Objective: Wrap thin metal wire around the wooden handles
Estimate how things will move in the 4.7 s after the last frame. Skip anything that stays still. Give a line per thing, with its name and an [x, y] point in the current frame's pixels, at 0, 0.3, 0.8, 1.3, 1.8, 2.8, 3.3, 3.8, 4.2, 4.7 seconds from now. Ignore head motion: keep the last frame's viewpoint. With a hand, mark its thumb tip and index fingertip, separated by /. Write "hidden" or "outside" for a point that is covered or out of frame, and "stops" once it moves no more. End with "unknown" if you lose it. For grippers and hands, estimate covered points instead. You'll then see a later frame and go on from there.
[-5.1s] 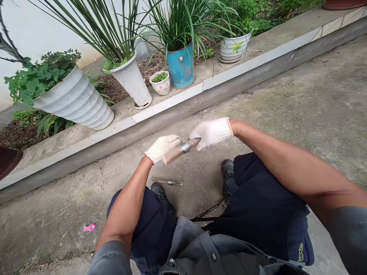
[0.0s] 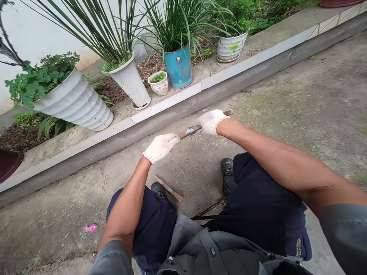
long wooden stick with wire coil: [191, 131] [187, 153] [189, 115] [182, 142] [184, 145] [188, 150] [185, 106] [184, 143] [189, 124] [178, 132]
left hand: [178, 139]/[178, 146] [175, 139]/[176, 144] [181, 143]/[181, 149] [176, 142]/[175, 148] [177, 141]/[177, 146] [172, 133]/[173, 137] [178, 137]/[179, 142] [176, 138]/[175, 143] [178, 142]/[175, 149] [179, 143]/[176, 151]
right hand: [208, 129]/[203, 128] [203, 149]/[202, 148] [205, 119]/[203, 117] [198, 145]/[200, 142] unknown

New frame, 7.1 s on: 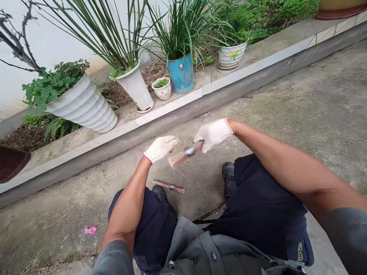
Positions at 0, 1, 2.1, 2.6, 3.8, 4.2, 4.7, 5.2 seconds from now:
long wooden stick with wire coil: [189, 151] [181, 128] [191, 125] [182, 137] [189, 123] [192, 152] [184, 117] [192, 152]
wooden stick with small wire coil: [170, 186] [169, 192] [168, 185] [167, 190] [169, 179] [168, 180] [174, 177] [173, 182]
left hand: [178, 142]/[178, 147] [182, 145]/[181, 152] [181, 144]/[182, 150] [182, 146]/[180, 152] [187, 146]/[189, 152] [179, 144]/[181, 150] [185, 141]/[184, 149] [180, 143]/[181, 149]
right hand: [201, 148]/[202, 145] [195, 135]/[196, 132] [206, 126]/[204, 127] [196, 143]/[198, 140] [198, 130]/[200, 129] [207, 145]/[204, 146] [190, 127]/[195, 127] [209, 148]/[207, 147]

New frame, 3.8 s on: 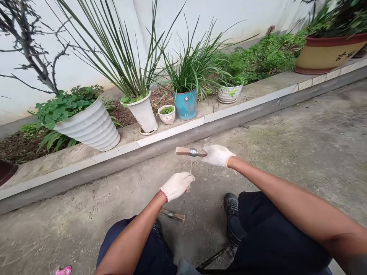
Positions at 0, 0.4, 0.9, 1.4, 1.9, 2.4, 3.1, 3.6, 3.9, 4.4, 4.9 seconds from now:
long wooden stick with wire coil: [193, 152] [196, 183] [189, 147] [197, 184] [191, 146] [196, 190] [196, 166] [185, 151] [193, 161] [188, 164] [194, 166]
wooden stick with small wire coil: [171, 215] [170, 217] [177, 213] [176, 220] [177, 215] [177, 218] [179, 219] [178, 222] [176, 223] [174, 221] [174, 226]
left hand: [192, 178]/[193, 184] [184, 175]/[185, 181] [190, 172]/[189, 180] [185, 174]/[185, 179] [191, 175]/[187, 183] [184, 173]/[182, 178] [185, 172]/[182, 179] [189, 174]/[184, 183] [186, 176]/[183, 184] [189, 176]/[185, 185] [188, 176]/[186, 183]
right hand: [203, 160]/[205, 159] [212, 178]/[208, 177] [196, 158]/[200, 157] [214, 181]/[212, 180] [199, 156]/[202, 155] [211, 194]/[209, 189] [212, 168]/[209, 166] [195, 163]/[198, 162] [211, 165]/[208, 162] [199, 178]/[199, 176] [210, 166]/[207, 164]

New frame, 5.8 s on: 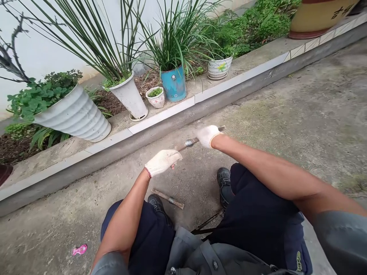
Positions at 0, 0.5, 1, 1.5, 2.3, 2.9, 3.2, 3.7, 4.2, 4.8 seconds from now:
long wooden stick with wire coil: [189, 143] [178, 145] [188, 144] [180, 140] [188, 159] [189, 152] [189, 170] [185, 135] [180, 149] [190, 167]
wooden stick with small wire coil: [170, 199] [166, 205] [168, 204] [166, 207] [165, 207] [167, 204] [166, 206] [168, 205] [168, 205] [165, 209]
left hand: [181, 155]/[181, 162] [179, 155]/[176, 162] [178, 154]/[177, 161] [180, 155]/[178, 160] [181, 158]/[180, 164] [178, 155]/[177, 161] [179, 156]/[177, 162] [183, 157]/[183, 163] [179, 155]/[177, 162] [175, 152]/[176, 157]
right hand: [203, 143]/[201, 141] [189, 154]/[191, 152] [205, 145]/[201, 143] [192, 150]/[194, 148] [200, 163]/[199, 160] [204, 148]/[201, 148] [203, 166]/[202, 165] [201, 140]/[198, 137] [193, 158]/[194, 156] [207, 163]/[205, 161]

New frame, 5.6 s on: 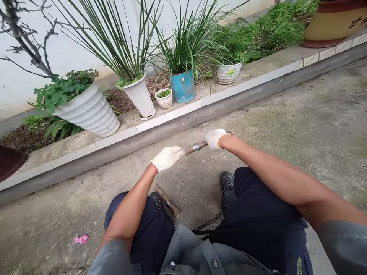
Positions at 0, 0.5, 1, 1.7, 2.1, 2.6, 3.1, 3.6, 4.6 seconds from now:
long wooden stick with wire coil: [196, 147] [184, 137] [193, 170] [195, 146] [187, 161] [185, 153] [183, 145] [194, 167] [187, 160]
right hand: [210, 149]/[208, 147] [196, 147]/[198, 145] [211, 166]/[208, 164] [212, 147]/[208, 146] [201, 163]/[201, 161] unknown

